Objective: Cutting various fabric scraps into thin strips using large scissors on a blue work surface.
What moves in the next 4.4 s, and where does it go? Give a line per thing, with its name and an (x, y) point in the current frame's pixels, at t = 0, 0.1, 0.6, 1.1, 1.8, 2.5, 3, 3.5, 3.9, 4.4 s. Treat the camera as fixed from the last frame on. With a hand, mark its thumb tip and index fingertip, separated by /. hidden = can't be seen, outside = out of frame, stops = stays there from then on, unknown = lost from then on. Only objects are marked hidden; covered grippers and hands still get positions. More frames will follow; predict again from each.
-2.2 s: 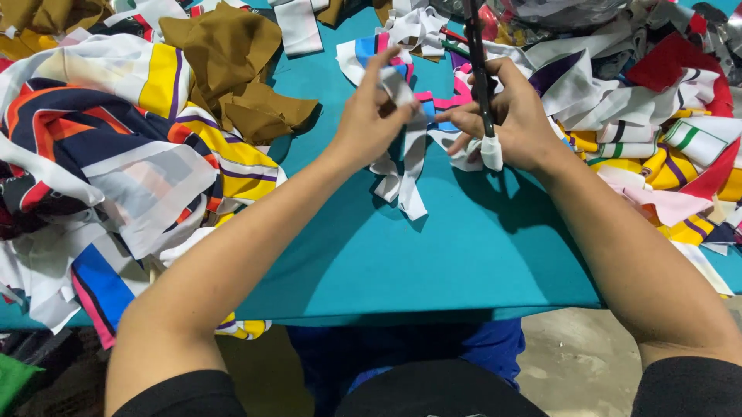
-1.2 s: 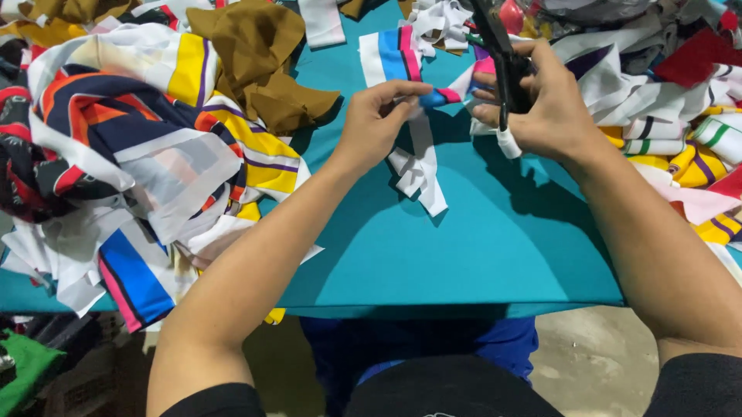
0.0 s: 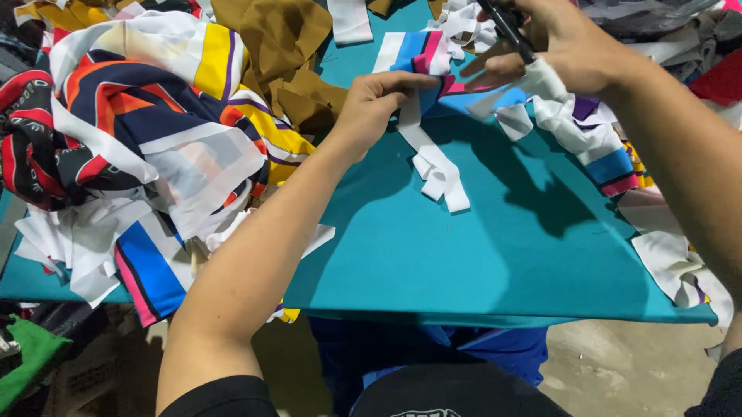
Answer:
large black scissors with white-wrapped handle: (506, 25) (495, 32) (479, 113) (484, 145) (482, 145) (485, 154) (472, 148) (459, 150) stops
white fabric scrap with blue and pink stripes: (446, 95) (436, 95) (422, 83) (425, 82) (428, 81) (426, 85) (431, 86) (439, 90) stops
left hand: (402, 96)/(433, 82) (399, 91)/(426, 73) (380, 58)/(380, 27) (379, 56)/(374, 26) (384, 63)/(375, 25) (383, 60)/(368, 23) (392, 70)/(380, 26) (414, 92)/(402, 31) (401, 74)/(396, 29) (392, 66)/(391, 29)
right hand: (495, 76)/(470, 14) (497, 69)/(464, 45) (551, 156)/(478, 141) (567, 184)/(496, 176) (563, 179)/(488, 176) (558, 197)/(500, 171) (551, 182)/(480, 184) (521, 193)/(457, 180) (525, 193)/(455, 175) (520, 193)/(456, 174)

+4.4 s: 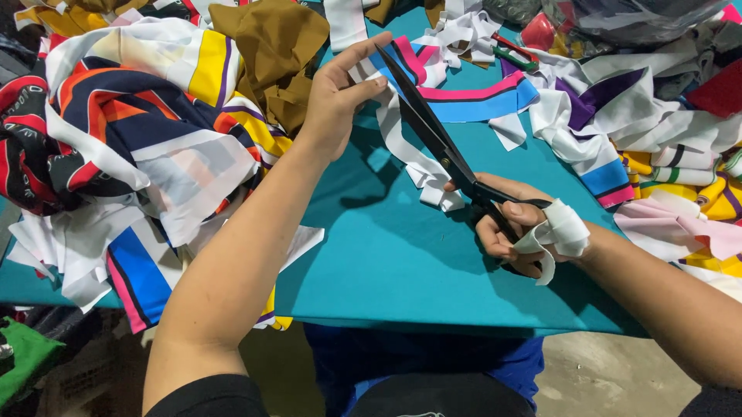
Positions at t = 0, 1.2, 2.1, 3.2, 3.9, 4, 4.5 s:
left hand: (385, 77)/(384, 40) (399, 96)/(389, 36) (401, 97)/(391, 37) (407, 103)/(390, 38) stops
right hand: (512, 207)/(449, 185) (506, 217)/(444, 188) (506, 216)/(446, 190) (486, 223)/(446, 194) (498, 223)/(444, 193) (500, 223)/(445, 193) (486, 221)/(445, 194)

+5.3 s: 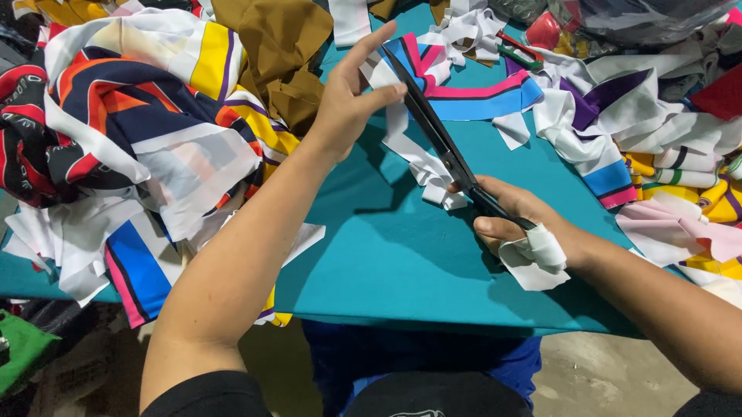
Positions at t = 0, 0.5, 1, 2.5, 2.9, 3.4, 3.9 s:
left hand: (402, 87)/(391, 27) (402, 91)/(395, 34) (410, 100)/(396, 31) (406, 95)/(394, 32) (411, 97)/(392, 28) (404, 89)/(387, 27) (403, 91)/(391, 27)

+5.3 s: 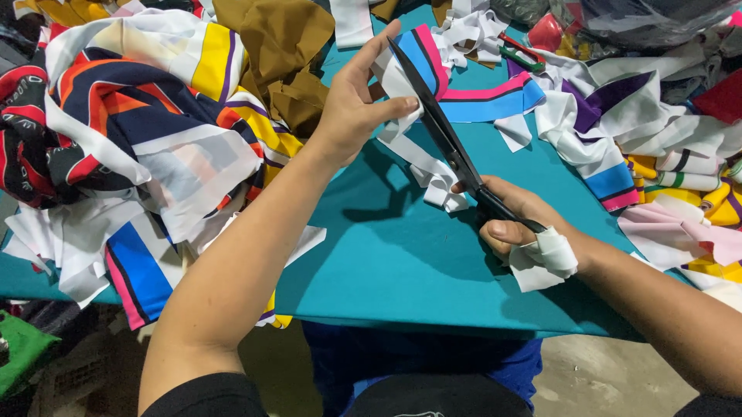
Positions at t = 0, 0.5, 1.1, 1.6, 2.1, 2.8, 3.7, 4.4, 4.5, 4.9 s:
left hand: (414, 98)/(394, 27) (416, 100)/(391, 27) (402, 82)/(388, 26) (406, 88)/(395, 32) (427, 103)/(390, 24) (430, 106)/(389, 27) (397, 75)/(392, 29) (406, 83)/(394, 31) (411, 93)/(392, 32) (421, 103)/(390, 27)

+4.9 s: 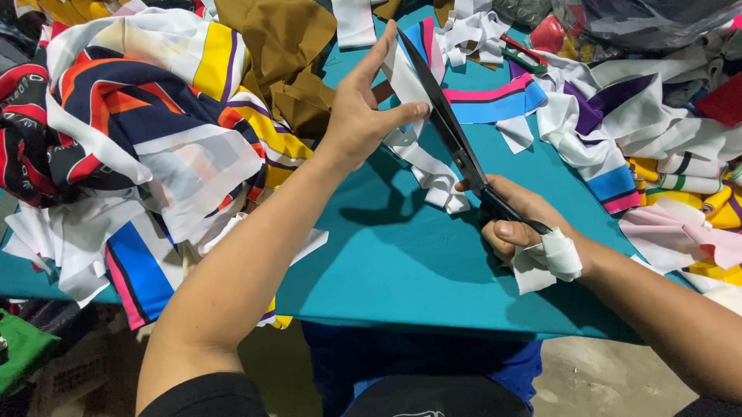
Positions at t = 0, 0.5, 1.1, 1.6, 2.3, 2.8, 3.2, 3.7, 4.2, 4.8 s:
large black scissors with white-wrapped handle: (463, 159) (461, 159) (461, 159) (462, 158) (461, 160) (461, 158) (463, 158) (462, 159) (463, 159) (526, 95)
white fabric scrap with blue and pink stripes: (445, 98) (445, 99) (445, 99) (443, 97) (443, 98) (443, 98) (446, 98) (446, 98) (447, 99) (414, 97)
left hand: (423, 104)/(392, 28) (418, 95)/(392, 29) (415, 93)/(402, 36) (417, 93)/(388, 26) (419, 97)/(388, 27) (419, 97)/(384, 23) (424, 103)/(390, 29) (431, 105)/(390, 29) (435, 113)/(395, 32) (377, 64)/(367, 30)
right hand: (494, 228)/(456, 193) (484, 229)/(454, 195) (489, 230)/(453, 193) (495, 230)/(456, 193) (481, 232)/(453, 193) (489, 231)/(453, 192) (484, 229)/(457, 193) (484, 229)/(455, 192) (479, 229)/(455, 192) (521, 178)/(548, 92)

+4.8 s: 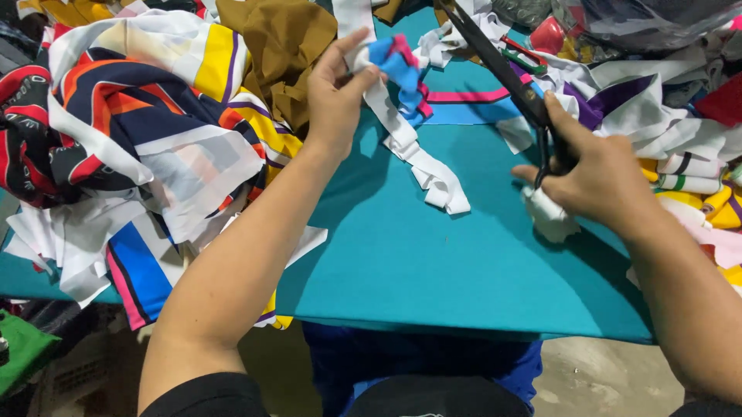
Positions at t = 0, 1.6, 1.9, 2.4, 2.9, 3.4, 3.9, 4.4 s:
white fabric scrap with blue and pink stripes: (413, 97) (432, 119) (439, 119) (442, 124) (442, 124) (469, 127) (490, 149) (466, 141)
left hand: (376, 65)/(366, 31) (427, 133)/(444, 117) (423, 132)/(444, 119) (429, 133)/(446, 119) (426, 136)/(448, 118) (465, 145)/(501, 113) (466, 151)/(481, 133) (284, 6)/(291, 6)
right hand: (520, 178)/(547, 92) (630, 213)/(646, 184) (604, 187)/(627, 150) (550, 122)/(545, 147) (555, 140)/(526, 120) (483, 184)/(496, 108) (515, 155)/(498, 138) (508, 155)/(491, 137)

